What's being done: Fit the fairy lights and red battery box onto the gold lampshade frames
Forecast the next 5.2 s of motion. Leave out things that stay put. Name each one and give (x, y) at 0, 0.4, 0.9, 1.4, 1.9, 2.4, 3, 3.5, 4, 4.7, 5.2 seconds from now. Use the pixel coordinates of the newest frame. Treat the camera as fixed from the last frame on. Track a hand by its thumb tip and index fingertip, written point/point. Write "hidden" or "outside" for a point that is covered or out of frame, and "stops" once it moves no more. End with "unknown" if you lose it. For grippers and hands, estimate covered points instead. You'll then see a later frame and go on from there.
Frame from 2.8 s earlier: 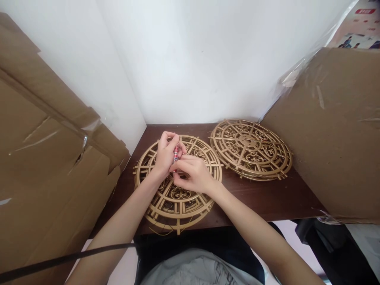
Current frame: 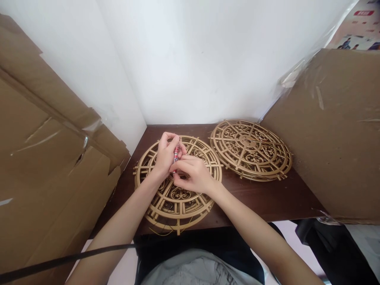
red battery pack: (176, 154) (176, 154) (176, 154) (176, 153) (176, 154) (177, 153) (177, 153) (177, 154) (176, 154) (172, 153) (168, 151)
left hand: (181, 136)/(177, 139) (181, 137)/(177, 139) (181, 137)/(177, 139) (180, 136)/(176, 139) (181, 136)/(177, 140) (181, 136)/(177, 140) (181, 136)/(177, 140) (181, 137)/(177, 139) (181, 136)/(177, 139) (177, 135)/(173, 139) (174, 131)/(171, 136)
right hand: (178, 172)/(173, 175) (178, 172)/(173, 174) (178, 172)/(173, 175) (179, 172)/(173, 174) (179, 172)/(173, 175) (179, 172)/(174, 176) (178, 172)/(173, 175) (177, 172)/(172, 175) (177, 172)/(172, 175) (176, 168)/(170, 170) (197, 140)/(192, 136)

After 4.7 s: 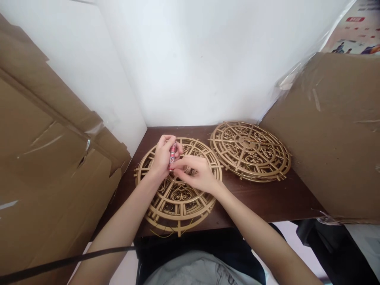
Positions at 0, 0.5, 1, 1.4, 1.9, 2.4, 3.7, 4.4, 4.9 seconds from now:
red battery pack: (173, 154) (169, 153) (170, 155) (167, 152) (166, 151) (165, 150) (138, 140) (174, 159) (172, 160)
round gold lampshade frame: (179, 175) (179, 175) (179, 175) (179, 175) (179, 175) (179, 175) (192, 149) (253, 146) (253, 145)
left hand: (177, 137)/(174, 141) (175, 133)/(172, 138) (175, 133)/(175, 133) (170, 131)/(170, 130) (168, 130)/(166, 132) (166, 130)/(165, 132) (137, 122)/(138, 125) (185, 166)/(182, 168) (185, 171)/(184, 175)
right hand: (177, 170)/(171, 171) (197, 142)/(193, 138) (184, 158)/(180, 160) (212, 136)/(218, 125) (181, 162)/(190, 169) (210, 136)/(205, 137) (240, 164)/(244, 160) (284, 175)/(288, 176) (282, 180)/(302, 175)

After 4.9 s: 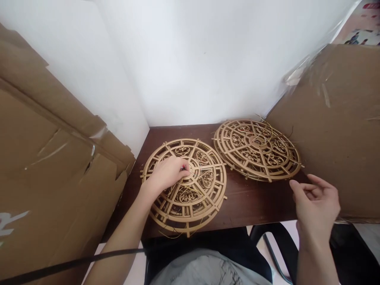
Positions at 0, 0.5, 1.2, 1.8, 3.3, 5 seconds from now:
red battery pack: (177, 160) (175, 161) (168, 166) (161, 160) (172, 153) hidden
round gold lampshade frame: (187, 176) (187, 176) (186, 171) (188, 169) (191, 167) (194, 174)
left hand: (190, 172)/(189, 175) (185, 162)/(182, 167) (180, 164)/(180, 166) (175, 157)/(174, 158) (191, 163)/(190, 164) (193, 169)/(193, 172)
right hand: (289, 179)/(309, 174) (221, 182)/(224, 174) (222, 182)/(224, 176) (227, 182)/(228, 174) (227, 192)/(230, 183) (198, 180)/(201, 166)

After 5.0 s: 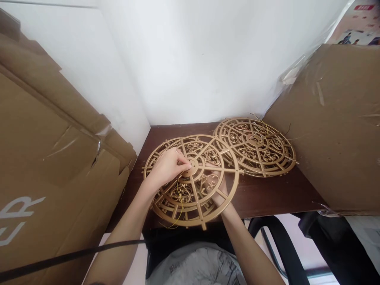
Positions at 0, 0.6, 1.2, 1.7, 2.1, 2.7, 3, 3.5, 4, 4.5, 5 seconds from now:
left hand: (191, 165)/(191, 168) (187, 155)/(193, 155) (189, 154)/(188, 158) (189, 154)/(190, 156) (189, 155)/(190, 157) (187, 154)/(188, 156) (189, 154)/(189, 157) stops
right hand: (196, 175)/(198, 162) (197, 173)/(201, 168) (208, 168)/(208, 167) (211, 159)/(211, 160) (206, 159)/(208, 160) (207, 168)/(207, 160) (207, 166)/(204, 162) (198, 170)/(197, 165) (194, 168)/(196, 163) (197, 167)/(196, 163) (194, 169)/(196, 163)

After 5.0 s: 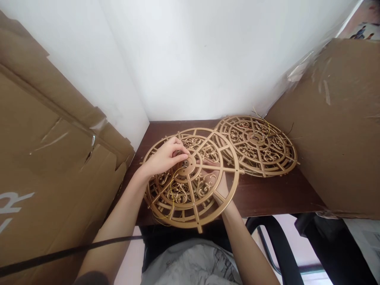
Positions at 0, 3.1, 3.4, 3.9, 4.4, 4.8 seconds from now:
round gold lampshade frame: (190, 167) (196, 169) (197, 170) (196, 168) (198, 168) (193, 165)
left hand: (189, 155)/(190, 157) (192, 157)/(193, 158) (193, 158)/(195, 159) (193, 157)/(194, 158) (199, 162)/(201, 164) (193, 152)/(194, 156)
right hand: (193, 168)/(194, 160) (202, 165)/(201, 164) (204, 164)/(202, 166) (209, 159)/(202, 160) (206, 162)/(203, 159) (223, 159)/(218, 160)

